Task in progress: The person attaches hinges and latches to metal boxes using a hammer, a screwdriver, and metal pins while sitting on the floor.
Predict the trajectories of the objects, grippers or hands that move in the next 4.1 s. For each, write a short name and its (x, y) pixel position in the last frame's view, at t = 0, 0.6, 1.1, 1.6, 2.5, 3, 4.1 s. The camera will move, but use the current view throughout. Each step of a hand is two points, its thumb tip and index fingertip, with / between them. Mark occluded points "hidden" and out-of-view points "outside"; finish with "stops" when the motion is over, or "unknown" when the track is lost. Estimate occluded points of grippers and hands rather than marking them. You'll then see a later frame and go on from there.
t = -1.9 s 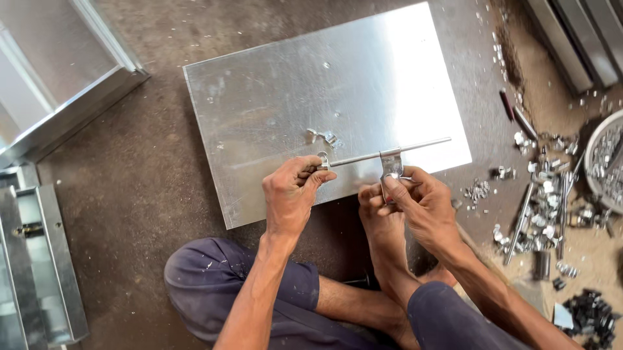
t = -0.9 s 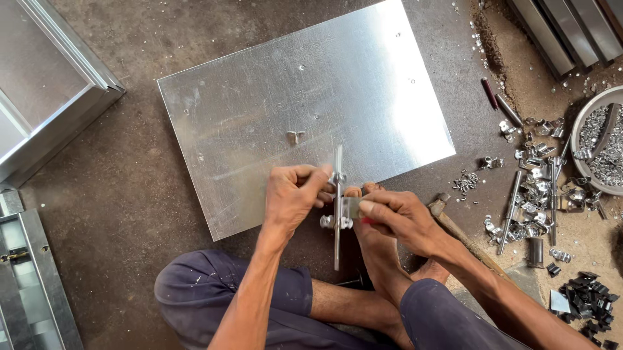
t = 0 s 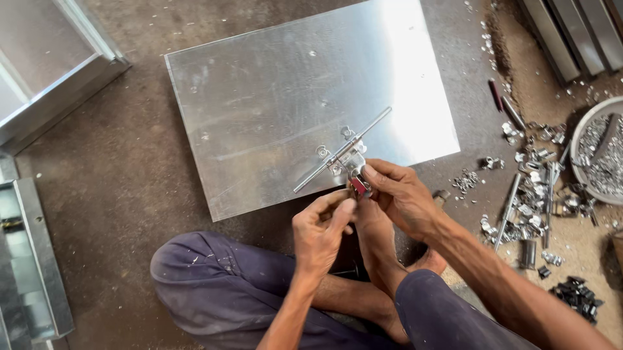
sliding latch bolt with hasp: (346, 153) (360, 155) (366, 153) (342, 158) (332, 162) stops
small metal bolt guide bracket: (329, 160) (342, 157) (349, 156) (339, 172) (336, 176) stops
small metal bolt guide bracket: (353, 140) (372, 148) (378, 142) (338, 139) (327, 143) (327, 144) (323, 119)
small metal latch staple: (356, 188) (361, 189) (366, 190) (365, 167) hidden hidden (341, 168)
left hand: (349, 204)/(350, 194) (370, 206)/(365, 195) (356, 193)/(361, 188) (326, 197)/(319, 179) (326, 185)/(324, 176) (327, 154)/(312, 146) (332, 175)/(319, 112)
right hand: (372, 168)/(353, 165) (375, 182)/(359, 180) (382, 179)/(365, 174) (370, 162)/(359, 154) (368, 167)/(340, 152) (367, 167)/(339, 153) (503, 93)/(512, 74)

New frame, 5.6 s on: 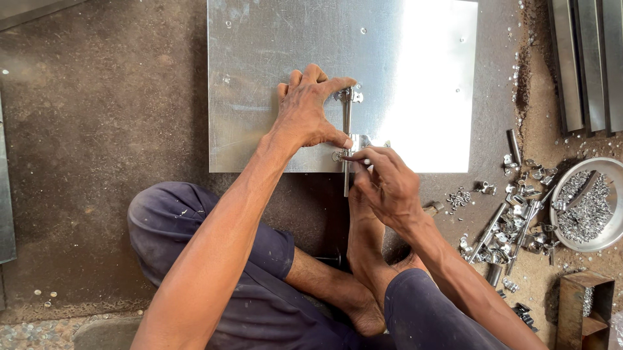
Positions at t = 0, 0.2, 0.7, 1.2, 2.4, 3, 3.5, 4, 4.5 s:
sliding latch bolt with hasp: (349, 144) (347, 144) (350, 143) (351, 142) (374, 150) (358, 146) (358, 146) (361, 136) (366, 142)
small metal bolt guide bracket: (342, 157) (341, 156) (346, 157) (347, 155) (369, 164) (357, 159) (359, 160) (360, 159) hidden
small metal bolt guide bracket: (350, 96) (350, 97) (349, 97) (349, 96) (377, 103) (351, 96) stops
dark red marking pen: (358, 159) (354, 159) (379, 89) (372, 93) (452, 96) (393, 147) (409, 146) (456, 152) (410, 153)
left hand: (350, 151)/(354, 85) (348, 150)/(352, 86) (349, 154)/(355, 85) (348, 151)/(355, 86) (372, 155)/(374, 82) (352, 146)/(342, 115) (347, 143)/(340, 133) (373, 162)/(372, 141) (379, 157)/(379, 141)
right hand: (357, 167)/(358, 154) (351, 170)/(349, 155) (380, 92)/(381, 87) (372, 96)/(374, 90) (448, 91)/(445, 84) (402, 148)/(385, 151) (411, 152)/(398, 154) (462, 153)/(456, 141) (407, 160)/(410, 147)

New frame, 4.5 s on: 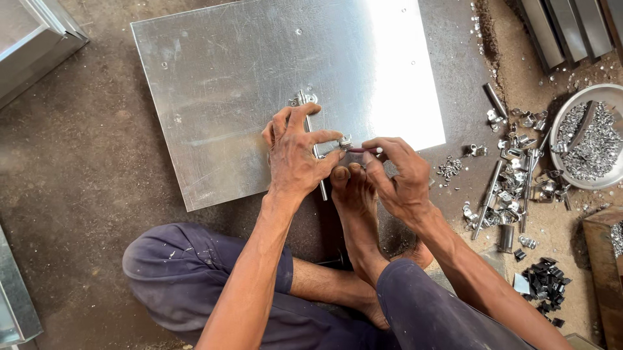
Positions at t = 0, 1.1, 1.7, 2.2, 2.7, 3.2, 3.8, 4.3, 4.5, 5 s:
rectangular sheet-metal door panel: (294, 89) (294, 89) (294, 89) (298, 115) (304, 101) (308, 102) (312, 101) stops
sliding latch bolt with hasp: (315, 151) (310, 151) (140, 158) (144, 167) stops
small metal bolt guide bracket: hidden (321, 165) (158, 169) (156, 179) stops
small metal bolt guide bracket: (304, 100) (300, 106) (131, 123) (130, 130) stops
small metal latch staple: (345, 143) (340, 146) (358, 166) (399, 177) stops
dark red marking pen: (364, 150) (417, 152) hidden hidden (379, 186) stops
wooden-handled hammer: (366, 270) (366, 270) (366, 270) (366, 270) (366, 270) (366, 270) (366, 270) (449, 270) (456, 276) (412, 314)
flat-headed metal punch: (333, 262) (333, 262) (333, 262) (333, 262) (333, 262) hidden hidden hidden hidden (281, 189)
left hand: (343, 158)/(340, 142) (335, 160)/(320, 120) (132, 133)/(110, 105) (230, 180)/(252, 185) (223, 180)/(241, 184) (250, 198)/(257, 189) (257, 196)/(267, 193) (321, 261)/(322, 257) (320, 262)/(321, 256) (290, 180)/(289, 169)
right hand: (367, 155)/(368, 142) (406, 156)/(403, 143) (367, 175)/(373, 164) (428, 154)/(419, 166) (433, 146)/(430, 161) (422, 156)/(421, 159) (425, 160)/(424, 164) (445, 252)/(459, 241) (447, 253)/(463, 244) (413, 252)/(413, 222)

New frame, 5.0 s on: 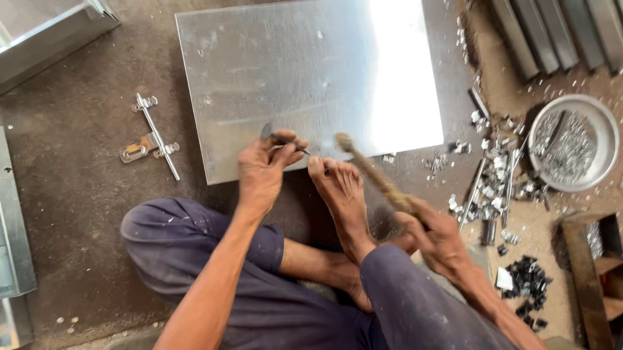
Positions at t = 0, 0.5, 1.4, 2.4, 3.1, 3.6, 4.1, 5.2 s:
rectangular sheet-metal door panel: (311, 84) (311, 84) (311, 84) (311, 84) (311, 84) (311, 84) (311, 84) (319, 95)
wooden-handled hammer: (382, 183) (404, 160) (384, 183) (409, 169) (435, 170) (423, 170) (403, 166) (403, 143)
flat-headed metal punch: (282, 141) (315, 132) (322, 131) (352, 95) (370, 104) (366, 112) (375, 114) (185, 80)
left hand: (291, 143)/(290, 135) (320, 139)/(319, 129) (327, 138)/(326, 126) (351, 114)/(349, 105) (363, 119)/(362, 112) (358, 125)/(360, 116) (363, 128)/(362, 122) (204, 92)/(210, 91)
right hand: (403, 222)/(405, 197) (429, 205)/(427, 180) (419, 223)/(415, 201) (428, 215)/(424, 201) (454, 209)/(445, 202) (447, 211)/(441, 196) (439, 205)/(432, 193) (422, 178)/(439, 169)

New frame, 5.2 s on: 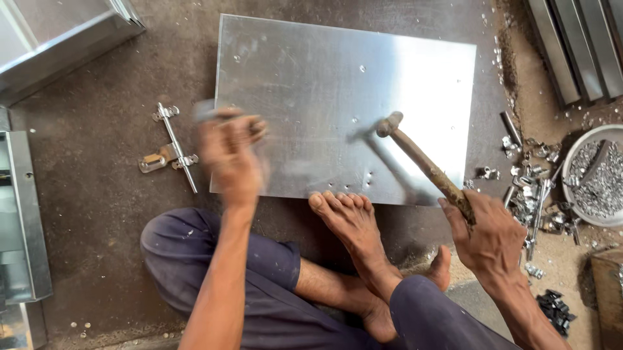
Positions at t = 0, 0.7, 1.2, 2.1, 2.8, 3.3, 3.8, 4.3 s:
rectangular sheet-metal door panel: (343, 115) (334, 127) (334, 121) (341, 111) stops
wooden-handled hammer: (425, 165) (366, 177) (372, 171) (405, 157) (544, 142) (434, 148) (441, 241) (482, 283)
flat-headed metal punch: (219, 114) (209, 136) (201, 119) (338, 118) (356, 105) (358, 111) (303, 248) hidden
left hand: (232, 117)/(237, 114) (209, 143)/(210, 147) (217, 133)/(217, 126) (339, 124)/(339, 111) (359, 119)/(358, 109) (357, 119)/(349, 117) (305, 242)/(293, 237) (190, 168)/(152, 160)
right hand: (446, 206)/(463, 198) (391, 211)/(396, 186) (392, 209)/(397, 185) (414, 204)/(411, 186) (490, 215)/(493, 198) (432, 204)/(433, 185) (466, 265)/(476, 247) (419, 208)/(414, 192)

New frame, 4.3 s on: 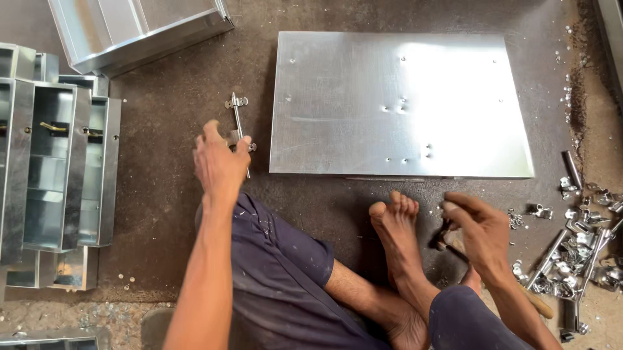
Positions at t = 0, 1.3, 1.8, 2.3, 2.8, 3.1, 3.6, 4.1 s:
small metal bolt guide bracket: (250, 147) (246, 184) (404, 196) (411, 203) (417, 211) (417, 217) (394, 156) (390, 144)
left hand: (249, 138)/(220, 125) (242, 195)/(239, 187) (406, 213)/(407, 203) (409, 221)/(408, 207) (403, 217)/(408, 209) (405, 217)/(413, 211) (385, 149)/(388, 145) (377, 170)/(373, 174)
right hand: (457, 215)/(454, 199) (513, 224)/(515, 216) (445, 222)/(443, 220) (422, 218)/(421, 211) (427, 214)/(427, 206) (427, 213)/(424, 204) (408, 157)/(411, 152) (401, 169)/(395, 135)

